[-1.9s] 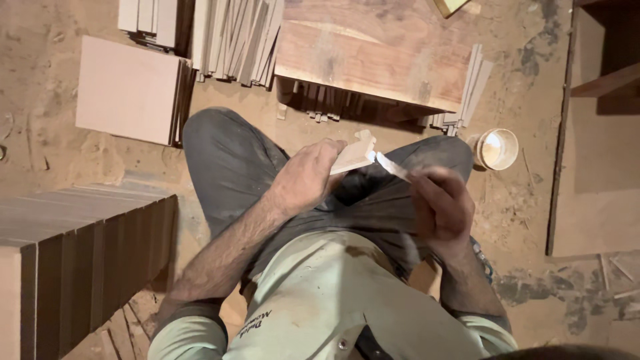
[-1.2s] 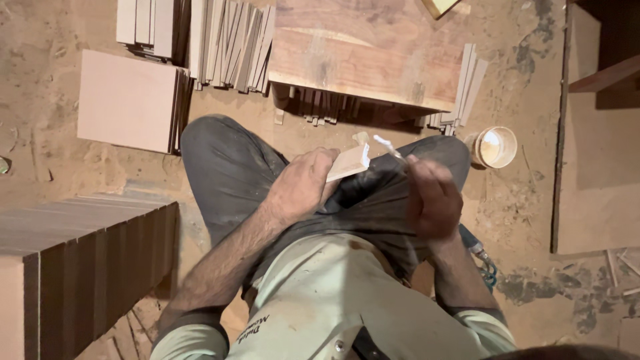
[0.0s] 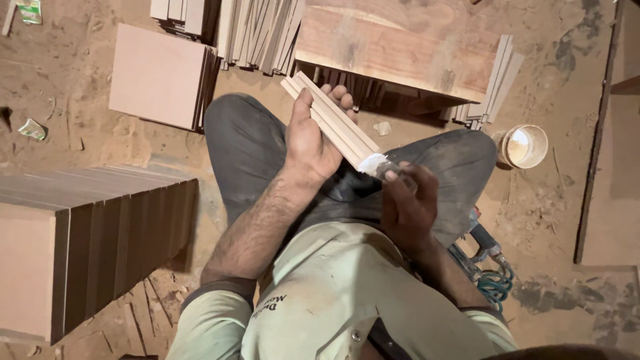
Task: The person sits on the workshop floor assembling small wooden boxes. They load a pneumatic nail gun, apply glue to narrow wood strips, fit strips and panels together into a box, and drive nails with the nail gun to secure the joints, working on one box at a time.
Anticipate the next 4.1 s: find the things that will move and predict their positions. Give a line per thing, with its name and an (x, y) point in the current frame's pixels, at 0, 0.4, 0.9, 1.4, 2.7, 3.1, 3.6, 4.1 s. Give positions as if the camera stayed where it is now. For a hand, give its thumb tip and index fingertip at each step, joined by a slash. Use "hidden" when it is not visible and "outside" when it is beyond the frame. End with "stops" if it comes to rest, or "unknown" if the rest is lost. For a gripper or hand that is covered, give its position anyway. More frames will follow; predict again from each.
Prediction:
bundle of short wood strips: (334, 122) (331, 121) (334, 122) (335, 121) (305, 145) (354, 110) (390, 58) (400, 54)
small glue spreader: (381, 167) (397, 161) (381, 165) (383, 162) (521, 136) (527, 124) stops
left hand: (305, 89)/(327, 88) (308, 91)/(328, 91) (312, 92)/(329, 93) (315, 93)/(327, 95) (286, 133)/(297, 123) (341, 112)/(336, 97) (388, 82)/(389, 75) (173, 112)/(162, 114)
right hand: (389, 182)/(390, 173) (402, 185)/(405, 170) (384, 184)/(387, 174) (387, 179)/(393, 168) (528, 144)/(531, 137) (470, 122)/(478, 103) (425, 79)/(425, 56) (444, 33)/(446, 13)

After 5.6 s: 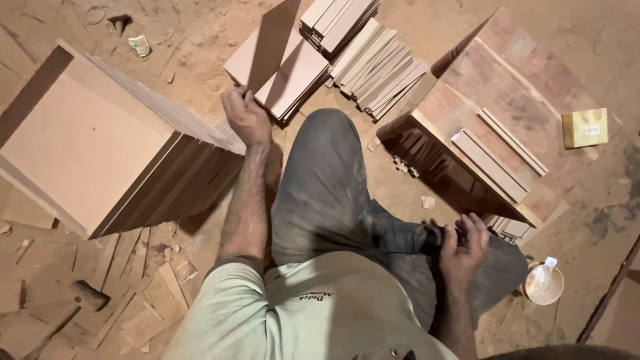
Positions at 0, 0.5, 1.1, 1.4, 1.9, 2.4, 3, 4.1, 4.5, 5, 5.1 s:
thin square MDF panel: (272, 42) (268, 38) (533, 149) (518, 157) (519, 160) (522, 165) (489, 143) (511, 152) (527, 160) (533, 162) (536, 161)
long grooved wood strip: hidden hidden hidden hidden hidden hidden hidden (517, 207) outside (603, 222) (609, 229)
left hand: (248, 94)/(245, 91) (247, 90)/(241, 91) (452, 119)/(454, 115) (450, 123)/(447, 121) (448, 126)/(444, 125) (447, 133)/(448, 130) (430, 118)/(433, 118) (435, 121)/(436, 122) (444, 130)/(450, 128) (453, 133)/(454, 130) (454, 134)/(454, 131)
right hand: (451, 226)/(462, 216) (450, 228)/(461, 218) (560, 185)/(572, 182) (547, 192)/(556, 191) (546, 189)/(556, 191) (537, 200)/(539, 200) (547, 195)/(554, 191) (518, 222)/(527, 216) outside (571, 215)/(595, 218) (553, 215)/(558, 216)

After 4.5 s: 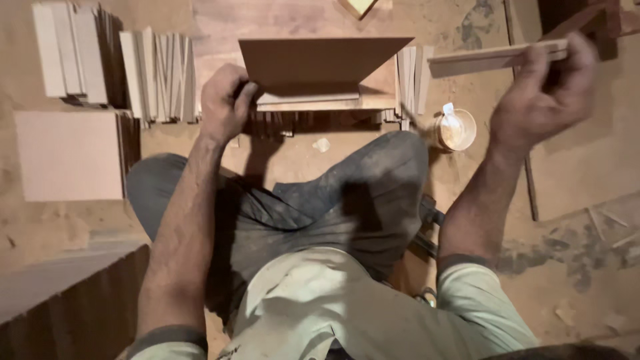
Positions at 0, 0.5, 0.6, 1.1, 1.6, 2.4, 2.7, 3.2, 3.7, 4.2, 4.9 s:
thin square MDF panel: (315, 64) (316, 63) (315, 62) (315, 59) (314, 59) (316, 58) (319, 61) (316, 65) (316, 65) (336, 72) (346, 77)
long grooved wood strip: (497, 59) (436, 52) (447, 53) (432, 63) (419, 62) (401, 58) (392, 57) (389, 66) (389, 66) (383, 63) (383, 68)
narrow wood strip: hidden hidden hidden hidden hidden hidden hidden (346, 115) (324, 91) (315, 32) (318, 37)
left hand: (252, 85)/(253, 81) (262, 81)/(258, 79) (264, 81)/(259, 79) (264, 81)/(258, 81) (268, 83)/(259, 82) (252, 80)/(254, 72) (247, 78)/(251, 70) (252, 100)/(265, 99) (309, 118)/(324, 88) (316, 48)/(352, 26) (327, 52)/(361, 28)
right hand: (532, 44)/(554, 36) (414, 65)/(431, 52) (404, 75)/(409, 72) (384, 80)/(384, 80) (373, 90)/(375, 90) (366, 67)/(362, 43) (382, 37)/(376, 25) (413, 101)/(418, 81) (412, 60)/(427, 28) (385, 48)/(392, 25) (388, 52)/(399, 32)

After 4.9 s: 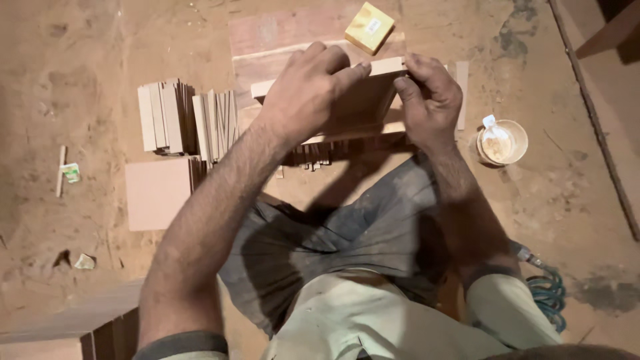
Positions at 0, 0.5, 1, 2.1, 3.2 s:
thin square MDF panel: (358, 108) (370, 102) (367, 77) (366, 83) (351, 91)
long grooved wood strip: (393, 95) (408, 82) (423, 71) (423, 75) (407, 82)
narrow wood strip: (330, 78) (341, 74) (391, 35) (390, 46) (358, 58)
long grooved wood strip: hidden hidden hidden (232, 110) (207, 138)
left hand: (338, 90)/(366, 65) (357, 86)/(371, 58) (202, 65)/(195, 54) (235, 117)/(230, 123) (243, 149)/(233, 129)
right hand: (398, 79)/(404, 61) (413, 75)/(420, 55) (403, 109)/(409, 81) (398, 107)/(402, 89) (388, 111)/(390, 97)

